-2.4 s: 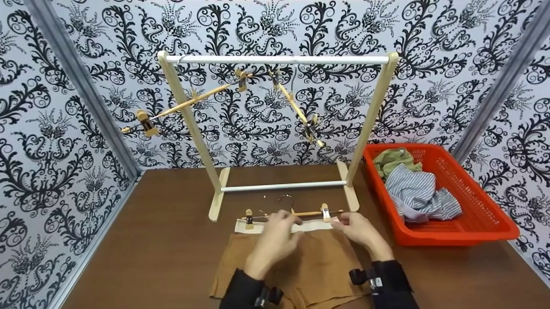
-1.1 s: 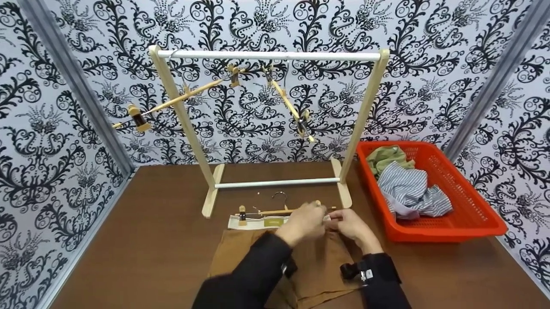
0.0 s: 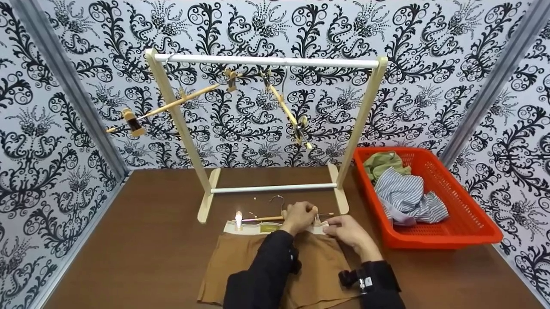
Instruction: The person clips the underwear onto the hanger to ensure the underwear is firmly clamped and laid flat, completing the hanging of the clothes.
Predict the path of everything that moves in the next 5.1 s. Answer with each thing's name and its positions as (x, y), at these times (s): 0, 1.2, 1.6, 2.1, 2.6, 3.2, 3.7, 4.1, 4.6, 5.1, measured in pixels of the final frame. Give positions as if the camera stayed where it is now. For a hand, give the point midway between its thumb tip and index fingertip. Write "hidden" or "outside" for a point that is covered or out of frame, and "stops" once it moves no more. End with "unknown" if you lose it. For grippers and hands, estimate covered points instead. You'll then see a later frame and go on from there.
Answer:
brown boxer shorts: (297, 259) (297, 264) (296, 267) (296, 268) (295, 269) (294, 271) (298, 270) (300, 267) (292, 265) (285, 266)
left hand: (319, 212) (312, 206) (312, 204) (314, 204) (314, 203) (314, 206) (315, 208) (315, 212) (308, 203) (284, 215)
right hand: (324, 233) (321, 226) (320, 225) (320, 224) (320, 222) (322, 217) (322, 219) (324, 220) (325, 215) (315, 217)

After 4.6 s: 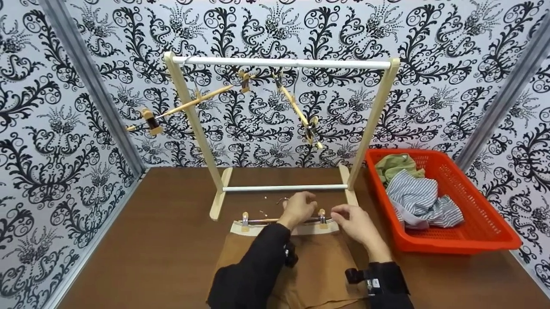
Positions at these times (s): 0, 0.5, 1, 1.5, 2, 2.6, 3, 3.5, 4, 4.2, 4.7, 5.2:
brown boxer shorts: (301, 264) (294, 265) (290, 267) (291, 265) (291, 266) (295, 262) (306, 250) (328, 238) (330, 227) (331, 224) (333, 216) (344, 192)
wooden clip hanger: (285, 220) (295, 219) (289, 219) (290, 220) (290, 219) (296, 214) (309, 205) (331, 184) (339, 178) (340, 178) (339, 163) (350, 127)
left hand: (317, 203) (294, 215) (285, 227) (286, 220) (285, 220) (283, 213) (294, 203) (319, 187) (328, 174) (328, 174) (333, 163) (348, 131)
right hand: (334, 216) (325, 217) (319, 230) (319, 234) (321, 232) (335, 215) (340, 221) (357, 206) (356, 202) (355, 201) (352, 190) (361, 158)

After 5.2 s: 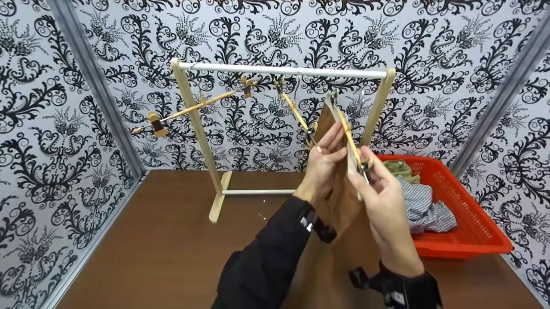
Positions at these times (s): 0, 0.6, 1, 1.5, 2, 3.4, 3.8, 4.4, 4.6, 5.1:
brown boxer shorts: (342, 196) (349, 175) (351, 175) (353, 174) (364, 171) (354, 161) stops
wooden clip hanger: (348, 133) (356, 114) (358, 112) (358, 117) (365, 118) (355, 117) stops
striped boxer shorts: (422, 209) (422, 209) (422, 209) (422, 209) (422, 209) (422, 209) (409, 198) (407, 199) (408, 200) (401, 204)
left hand: (346, 136) (354, 118) (355, 121) (357, 129) (356, 143) (385, 220) (404, 239) (400, 238) (400, 235) (400, 233)
right hand: (359, 162) (366, 138) (365, 132) (368, 135) (386, 141) (398, 209) (402, 231) (398, 228) (398, 220) (416, 182)

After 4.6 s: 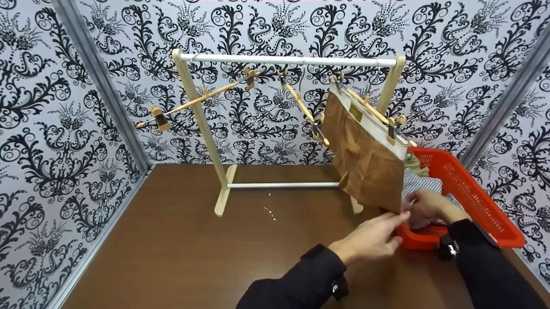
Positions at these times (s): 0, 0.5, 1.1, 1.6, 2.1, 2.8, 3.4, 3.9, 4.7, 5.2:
striped boxer shorts: (423, 192) (423, 194) (430, 199) (347, 246) (280, 241) (279, 248) (275, 248) (264, 244) (250, 220) (263, 213)
left hand: (409, 228) (409, 227) (374, 216) (315, 217) (291, 202) (291, 201) (287, 201) (265, 191) (203, 179) (199, 179)
right hand: (407, 213) (426, 175) (459, 162) (378, 204) (311, 223) (295, 231) (292, 232) (279, 244) (304, 230) (332, 203)

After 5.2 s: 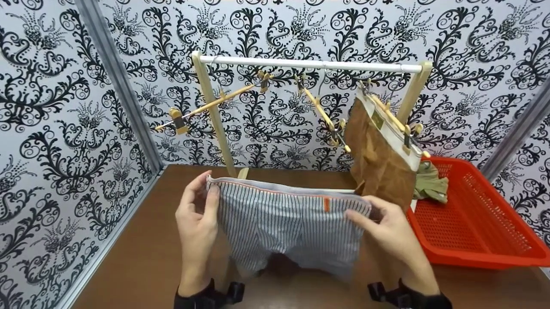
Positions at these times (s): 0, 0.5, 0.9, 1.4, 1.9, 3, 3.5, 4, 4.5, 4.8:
striped boxer shorts: (290, 225) (299, 231) (308, 240) (309, 239) (303, 253) (300, 260) (300, 261) (301, 260) (299, 257) (299, 255)
left hand: (214, 183) (222, 191) (234, 203) (234, 208) (239, 208) (252, 218) (267, 230) (277, 256) stops
right hand: (349, 212) (372, 206) (378, 214) (386, 217) (372, 220) (354, 230) (340, 242) (335, 260) stops

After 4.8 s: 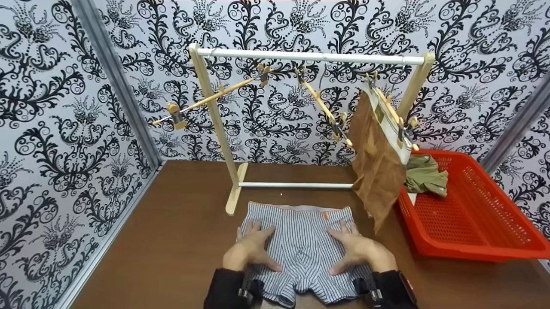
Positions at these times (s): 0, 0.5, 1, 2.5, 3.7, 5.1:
striped boxer shorts: (300, 249) (295, 249) (300, 249) (298, 246) (284, 255) (284, 255)
left hand: (279, 250) (286, 259) (288, 259) (286, 253) (275, 240) (164, 124)
right hand: (331, 253) (326, 262) (324, 262) (337, 243) (314, 261) (234, 119)

